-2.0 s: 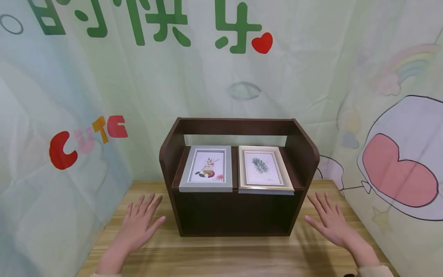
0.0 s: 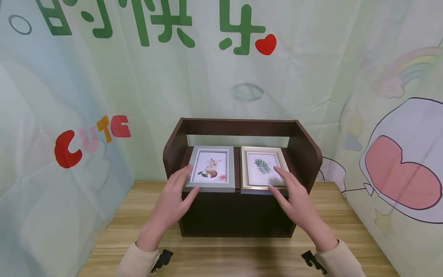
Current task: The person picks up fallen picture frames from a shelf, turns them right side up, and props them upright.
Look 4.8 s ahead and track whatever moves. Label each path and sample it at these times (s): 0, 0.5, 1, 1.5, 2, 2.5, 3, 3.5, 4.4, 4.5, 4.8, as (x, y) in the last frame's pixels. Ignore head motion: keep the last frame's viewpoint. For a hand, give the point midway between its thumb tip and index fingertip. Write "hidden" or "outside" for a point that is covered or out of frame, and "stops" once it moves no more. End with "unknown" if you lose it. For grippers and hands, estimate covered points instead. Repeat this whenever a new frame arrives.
gray picture frame with flower print: (211, 167) (211, 167) (211, 167) (212, 167) (211, 166) (211, 164) (212, 158) (213, 153) (214, 147) stops
left hand: (189, 178) (191, 166) (189, 162) (188, 162) (186, 163) (184, 163) (183, 159) (182, 154) (183, 150) stops
right hand: (262, 178) (242, 168) (227, 162) (219, 162) (221, 161) (223, 159) (226, 157) (227, 156) (228, 152) stops

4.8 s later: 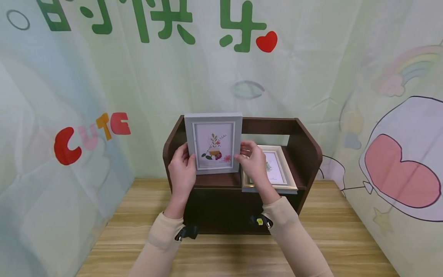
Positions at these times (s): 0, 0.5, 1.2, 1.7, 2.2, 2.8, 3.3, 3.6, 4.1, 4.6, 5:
gray picture frame with flower print: (214, 145) (214, 144) (215, 142) (215, 141) (216, 141) (218, 139) (219, 138) (219, 137) (219, 138) (221, 139) (222, 141)
left hand: (185, 148) (185, 151) (190, 156) (195, 159) (200, 160) (205, 161) (208, 162) (211, 163) (213, 163) (216, 163) (217, 164)
right hand: (229, 149) (229, 147) (234, 145) (237, 138) (238, 131) (231, 122) (220, 119) (216, 118) (212, 122) stops

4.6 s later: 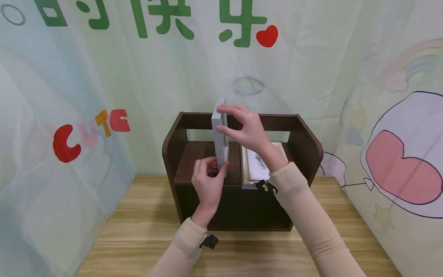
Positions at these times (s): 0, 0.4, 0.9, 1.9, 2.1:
left hand: (215, 161) (216, 161) (205, 162) (205, 163) (200, 162)

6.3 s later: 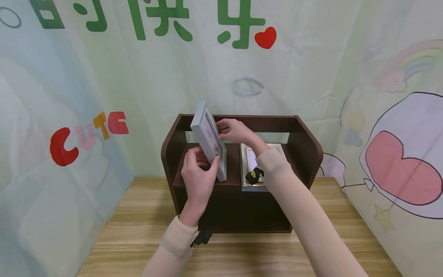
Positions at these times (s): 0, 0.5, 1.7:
left hand: (204, 153) (194, 151) (184, 150)
right hand: (209, 131) (217, 134) (226, 140)

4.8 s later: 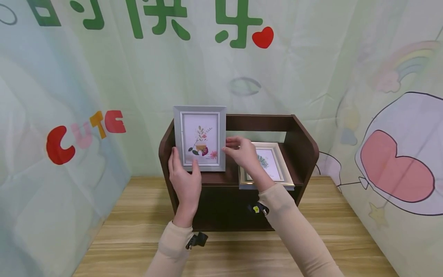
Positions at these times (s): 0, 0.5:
left hand: (179, 152) (205, 153)
right hand: (217, 144) (241, 145)

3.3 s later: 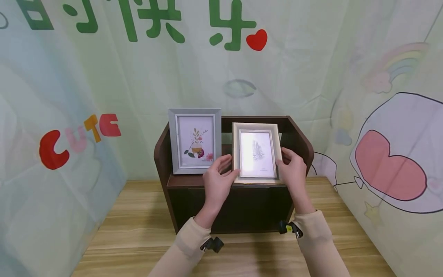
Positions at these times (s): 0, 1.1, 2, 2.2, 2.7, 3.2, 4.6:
gold picture frame with leaf print: (257, 154) (257, 146) (258, 144) (259, 144) (260, 144) (260, 144) (257, 140)
left hand: (228, 162) (227, 156) (227, 154) (227, 153) (228, 153) (228, 154) (232, 160)
right hand: (271, 153) (271, 146) (272, 144) (272, 145) (272, 145) (272, 144) (274, 136)

